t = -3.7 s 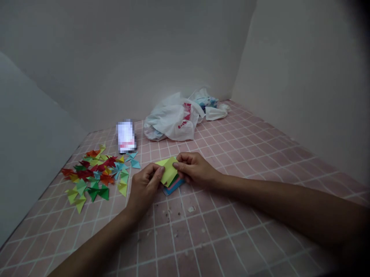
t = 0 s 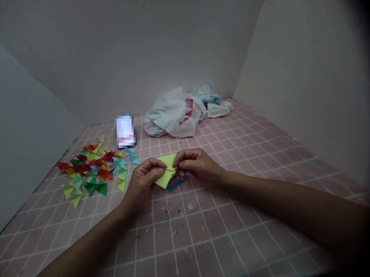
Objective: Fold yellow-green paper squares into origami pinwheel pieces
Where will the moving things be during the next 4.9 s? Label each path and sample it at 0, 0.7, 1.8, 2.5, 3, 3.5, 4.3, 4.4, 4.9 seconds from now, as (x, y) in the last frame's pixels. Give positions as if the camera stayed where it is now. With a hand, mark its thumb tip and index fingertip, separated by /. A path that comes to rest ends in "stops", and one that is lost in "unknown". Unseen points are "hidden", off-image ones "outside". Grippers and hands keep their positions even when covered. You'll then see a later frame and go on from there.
left hand: (166, 170)/(164, 167) (171, 169)/(164, 165) (173, 168)/(168, 175) (171, 170)/(167, 177) (162, 160)/(158, 169) (169, 167)/(167, 173) (166, 170)/(164, 169) (166, 170)/(165, 170) (169, 166)/(166, 164)
right hand: (177, 167)/(174, 166) (180, 166)/(175, 168) (172, 170)/(181, 174) (169, 173)/(181, 178) (173, 159)/(183, 166) (173, 156)/(175, 168) (177, 168)/(175, 166) stops

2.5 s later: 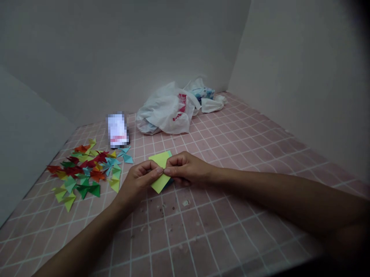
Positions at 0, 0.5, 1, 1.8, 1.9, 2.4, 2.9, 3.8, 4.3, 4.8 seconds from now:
yellow-green folded origami paper: (161, 178) (161, 169) (160, 167) (163, 171) (163, 171) (164, 171) (165, 173) (166, 171) (164, 169) (162, 169)
left hand: (164, 169)/(160, 176) (153, 159)/(150, 168) (161, 165)/(160, 172) (158, 168)/(156, 168) (158, 168)/(157, 168) (161, 165)/(158, 163) (163, 168)/(156, 166) (163, 166)/(163, 167) (161, 164)/(160, 171) (158, 162)/(157, 169)
right hand: (161, 172)/(174, 176) (164, 158)/(176, 164) (164, 154)/(167, 166) (169, 166)/(167, 164) (170, 166)/(167, 163) (169, 165)/(168, 164) (169, 167)/(169, 166) (162, 161)/(170, 169) (162, 158)/(171, 170) (161, 169)/(168, 170)

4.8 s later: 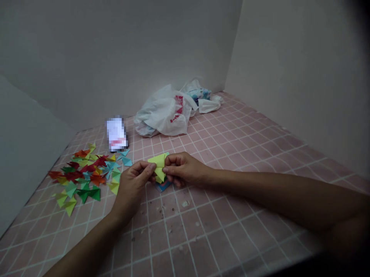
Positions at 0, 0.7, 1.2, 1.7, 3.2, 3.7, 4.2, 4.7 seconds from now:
yellow-green folded origami paper: (160, 171) (159, 171) (160, 169) (163, 175) (160, 170) (169, 173) (165, 181) (165, 181)
left hand: (156, 165)/(155, 171) (156, 166)/(154, 174) (155, 165)/(157, 172) (160, 171)/(157, 178) (157, 166)/(156, 170) (173, 174)/(167, 178) (167, 183)/(160, 190) (167, 184)/(163, 191)
right hand: (160, 171)/(167, 172) (159, 172)/(166, 174) (161, 167)/(168, 171) (159, 165)/(162, 169) (162, 163)/(167, 164) (173, 167)/(176, 169) (166, 180)/(171, 179) (164, 183)/(174, 184)

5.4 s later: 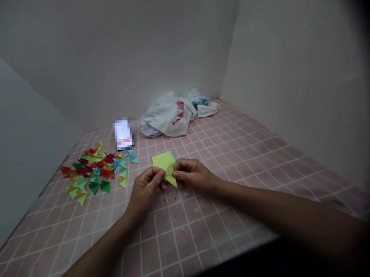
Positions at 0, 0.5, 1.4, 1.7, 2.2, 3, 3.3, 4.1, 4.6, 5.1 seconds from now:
yellow-green folded origami paper: (169, 175) (170, 178) (171, 179) (171, 177) (174, 177) (176, 186) (176, 187) (178, 184) stops
left hand: (166, 171)/(165, 179) (169, 171)/(167, 184) (169, 171)/(168, 187) (167, 171)/(165, 183) (171, 179)/(169, 178) (173, 188)/(175, 192) (172, 189)/(175, 194) (168, 173)/(171, 187) (172, 176)/(171, 186) (174, 177)/(171, 189)
right hand: (172, 174)/(177, 177) (172, 177)/(175, 182) (172, 180)/(175, 183) (172, 180)/(176, 182) (177, 181)/(179, 183) (182, 185)/(179, 188) (184, 184)/(178, 187) (180, 180)/(172, 182) (180, 179)/(172, 185) (179, 179)/(172, 180)

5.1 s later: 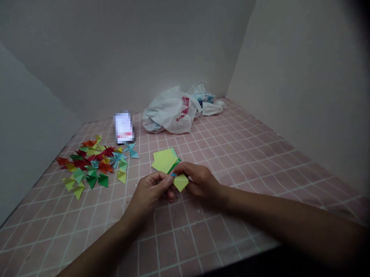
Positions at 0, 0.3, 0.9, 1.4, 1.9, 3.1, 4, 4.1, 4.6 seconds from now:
yellow-green folded origami paper: (180, 182) (179, 182) (179, 182) (180, 180) (175, 171) (173, 170) (174, 174) (174, 174) (175, 178)
left hand: (177, 176)/(173, 187) (177, 174)/(172, 185) (178, 175)/(172, 186) (178, 175)/(175, 185) (172, 172)/(169, 178) (172, 176)/(169, 165) (171, 179)/(170, 183) stops
right hand: (181, 177)/(174, 179) (182, 174)/(174, 175) (183, 176)/(172, 178) (183, 173)/(173, 172) (183, 163)/(180, 162) (178, 171)/(179, 175) (178, 173)/(180, 178) stops

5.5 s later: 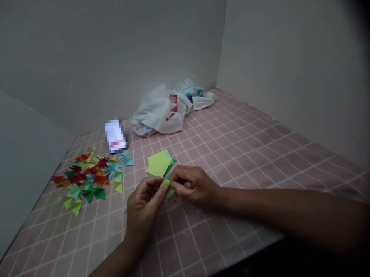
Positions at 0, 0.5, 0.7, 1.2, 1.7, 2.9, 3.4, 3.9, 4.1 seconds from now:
left hand: (168, 185)/(164, 181) (168, 185)/(166, 184) (169, 185)/(166, 184) (170, 186)/(167, 187) (170, 185)/(164, 182) (167, 185)/(166, 185) (169, 184)/(166, 183) (169, 186)/(165, 189) (170, 186)/(166, 190)

